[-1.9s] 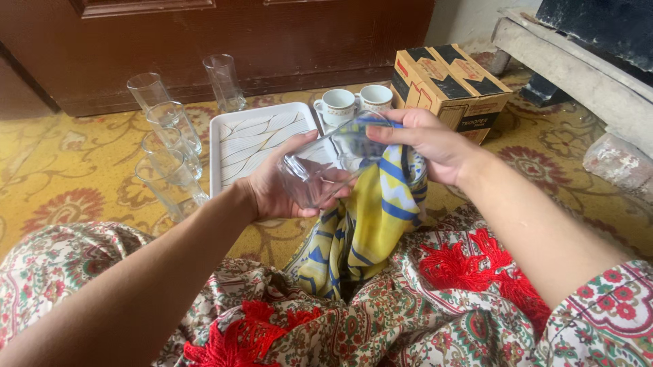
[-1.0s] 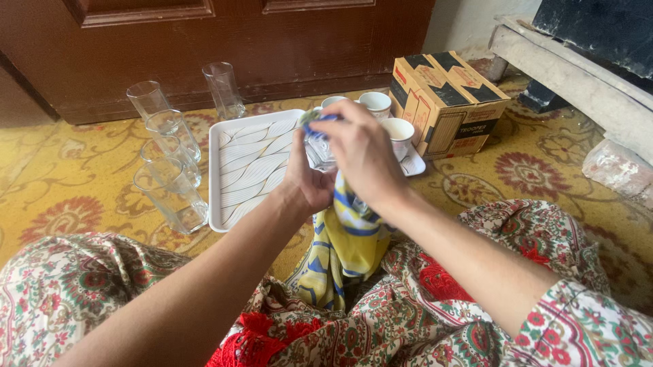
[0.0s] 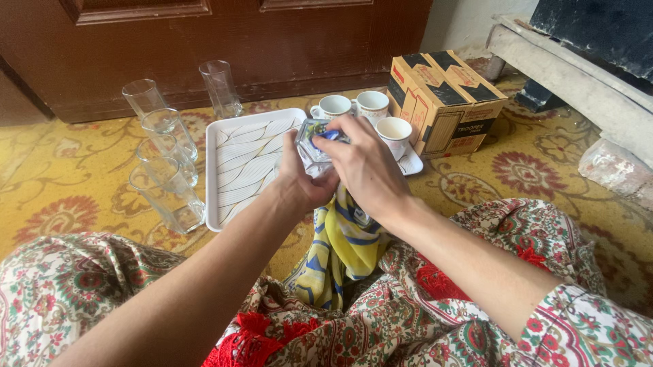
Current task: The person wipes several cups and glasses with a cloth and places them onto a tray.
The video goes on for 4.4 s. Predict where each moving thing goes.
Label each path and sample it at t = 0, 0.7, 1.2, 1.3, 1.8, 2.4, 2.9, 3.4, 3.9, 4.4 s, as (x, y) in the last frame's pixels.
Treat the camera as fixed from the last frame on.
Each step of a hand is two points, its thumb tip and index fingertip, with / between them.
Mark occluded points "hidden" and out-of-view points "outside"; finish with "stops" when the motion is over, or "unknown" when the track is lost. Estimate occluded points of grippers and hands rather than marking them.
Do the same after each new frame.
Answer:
clear drinking glass: (316, 146) (312, 145) (317, 148) (319, 154) (272, 151) (243, 139) (226, 118) (225, 110) stops
yellow and blue patterned cloth: (342, 240) (343, 241) (341, 241) (342, 239) (351, 227) (352, 229) (344, 227) (344, 225) (345, 225) (350, 228)
left hand: (288, 125)/(325, 153) (287, 126)/(324, 154) (294, 130)/(330, 166) (304, 133)/(334, 178) (299, 156)/(271, 157) (269, 155)/(235, 144) (243, 141)/(212, 137) (241, 135)/(237, 137) (254, 151)/(243, 151) (230, 177)/(198, 198)
right hand: (330, 153)/(317, 139) (334, 167)/(314, 149) (339, 159)/(312, 146) (332, 151)/(315, 135) (344, 163)/(335, 150) (332, 169)/(322, 161) (323, 170)/(313, 164) (319, 172)/(309, 165) (318, 171)/(307, 164) (329, 171)/(318, 165)

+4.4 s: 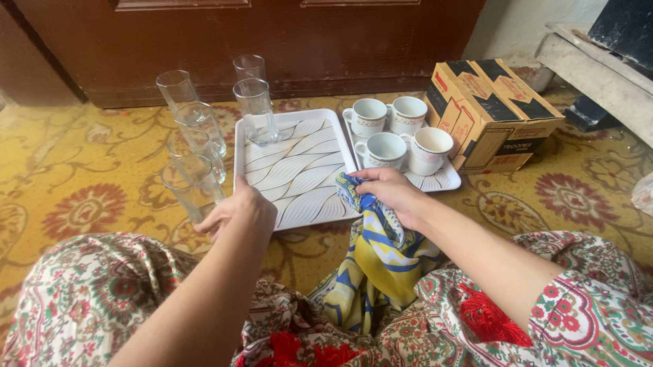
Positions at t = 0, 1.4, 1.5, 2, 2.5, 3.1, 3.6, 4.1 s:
clear drinking glass: (197, 192) (355, 154) (360, 152) (361, 167) (349, 183) (347, 190) (350, 193) (340, 186)
yellow and blue patterned cloth: (375, 255) (378, 237) (380, 240) (382, 255) (372, 275) (374, 275) (379, 271) (379, 263)
left hand: (250, 186)/(214, 205) (339, 111)/(366, 144) (345, 105)/(379, 141) (338, 118)/(379, 158) (321, 134)/(372, 174) (314, 143)/(369, 177) (311, 157)/(363, 188) (319, 145)/(353, 188)
right hand: (358, 190)/(346, 182) (386, 128)/(385, 106) (393, 130)/(382, 108) (402, 141)/(365, 117) (376, 169)/(341, 164) (374, 170)/(338, 160) (367, 172)/(346, 174) (374, 168)/(349, 154)

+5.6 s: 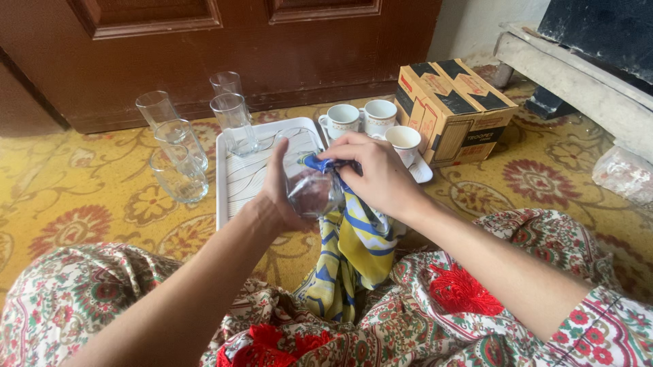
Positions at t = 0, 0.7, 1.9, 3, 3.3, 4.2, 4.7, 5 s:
clear drinking glass: (308, 175) (312, 176) (316, 173) (319, 168) (314, 167) (329, 180) (322, 180) (320, 172)
yellow and blue patterned cloth: (355, 240) (353, 241) (354, 246) (355, 240) (355, 250) (366, 229) (364, 235) (362, 241)
left hand: (278, 139)/(324, 166) (288, 138)/(323, 175) (281, 138)/(341, 165) (285, 130)/(347, 157) (279, 132)/(339, 160) (298, 141)/(353, 169) (295, 160)/(324, 177) (295, 150)/(330, 179)
right hand: (344, 168)/(321, 156) (341, 170)/(318, 160) (344, 164)/(322, 152) (345, 151)/(333, 136) (335, 174)/(326, 163) (377, 141)/(371, 135) (369, 154)/(360, 134) (367, 164)/(361, 143)

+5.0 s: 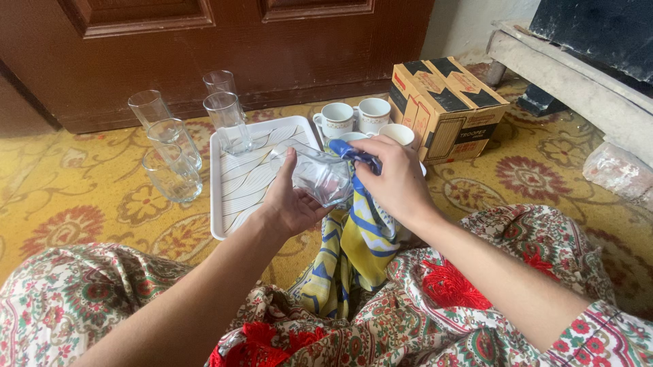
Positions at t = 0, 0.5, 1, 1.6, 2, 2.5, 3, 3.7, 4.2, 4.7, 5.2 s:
clear drinking glass: (313, 172) (304, 165) (303, 166) (305, 158) (333, 164) (343, 180) (345, 185) (337, 183) (351, 186) (350, 192) (351, 193)
yellow and blue patterned cloth: (355, 240) (342, 261) (343, 258) (361, 231) (355, 223) (351, 248) (352, 251) (347, 253) (366, 243) stops
left hand: (288, 150)/(323, 179) (283, 138)/(340, 163) (282, 146)/(328, 161) (324, 145)/(308, 164) (338, 198)/(327, 143) (341, 208)/(344, 153) (339, 211)/(348, 160) (332, 214)/(328, 149) (312, 181)/(300, 192) (288, 221)/(305, 204) (282, 221)/(307, 203)
right hand: (359, 163)/(353, 143) (319, 201)/(315, 182) (314, 184)/(316, 173) (373, 151)/(381, 139) (370, 157)/(359, 130) (361, 185)/(336, 177) (351, 198)/(333, 186) (332, 200)/(334, 183) (381, 172)/(378, 180) (375, 175)/(374, 182) (374, 177)/(375, 185)

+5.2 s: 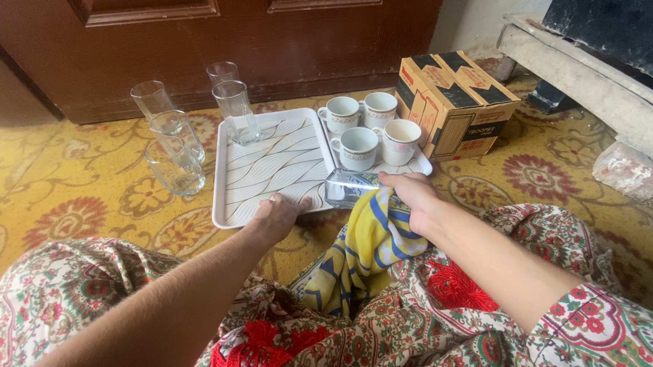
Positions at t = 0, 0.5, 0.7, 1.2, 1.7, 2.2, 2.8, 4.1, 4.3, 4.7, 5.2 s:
clear drinking glass: (355, 190) (357, 191) (353, 190) (334, 170) (336, 162) (333, 152) (343, 165) (333, 176) (332, 176) (327, 171) (329, 172)
yellow and blue patterned cloth: (365, 243) (367, 242) (366, 243) (353, 245) (351, 241) (355, 234) (368, 219) (366, 219) (367, 214) (360, 209) (359, 213)
left hand: (284, 217)/(310, 199) (286, 216)/(308, 198) (296, 218)/(310, 201) (321, 146)/(343, 177) (327, 139)/(344, 172) (335, 132)/(353, 160) (311, 121)/(352, 155) (337, 126)/(347, 159) (333, 122)/(347, 159) (335, 122)/(333, 145) (334, 125)/(330, 141)
right hand: (380, 174)/(381, 181) (379, 174)/(378, 182) (377, 174)/(377, 183) (351, 176)/(350, 174) (342, 168)/(336, 159) (354, 157)/(348, 151) (361, 130)/(356, 99) (351, 123)/(355, 116) (356, 110)/(356, 110) (367, 117)/(356, 109) (343, 123)/(345, 102)

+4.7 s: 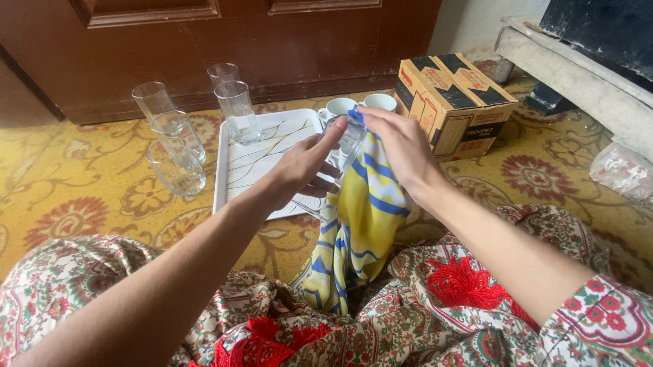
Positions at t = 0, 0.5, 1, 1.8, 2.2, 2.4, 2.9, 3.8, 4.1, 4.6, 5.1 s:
clear drinking glass: (330, 171) (332, 172) (334, 184) (337, 180) (337, 185) (333, 183) (332, 185) (356, 162) (378, 141) (384, 134) (395, 131)
yellow and blue patterned cloth: (362, 209) (361, 212) (368, 219) (373, 220) (375, 225) (373, 219) (374, 218) (369, 236) stops
left hand: (338, 122)/(335, 146) (337, 125)/(333, 141) (347, 131)/(344, 149) (345, 125)/(347, 149) (349, 127)/(355, 152) (345, 127)/(349, 153) (342, 124)/(349, 155) (323, 118)/(367, 147) (355, 181)/(356, 116) (387, 181)/(381, 118) (392, 180)/(393, 108)
right hand: (370, 118)/(359, 110) (346, 123)/(348, 103) (359, 139)/(356, 118) (360, 132)/(360, 117) (363, 133)/(359, 121) (360, 136)/(361, 112) (355, 132)/(351, 113) (401, 132)/(365, 151) (395, 157)/(369, 174) (390, 152)/(365, 161) (389, 136)/(362, 151)

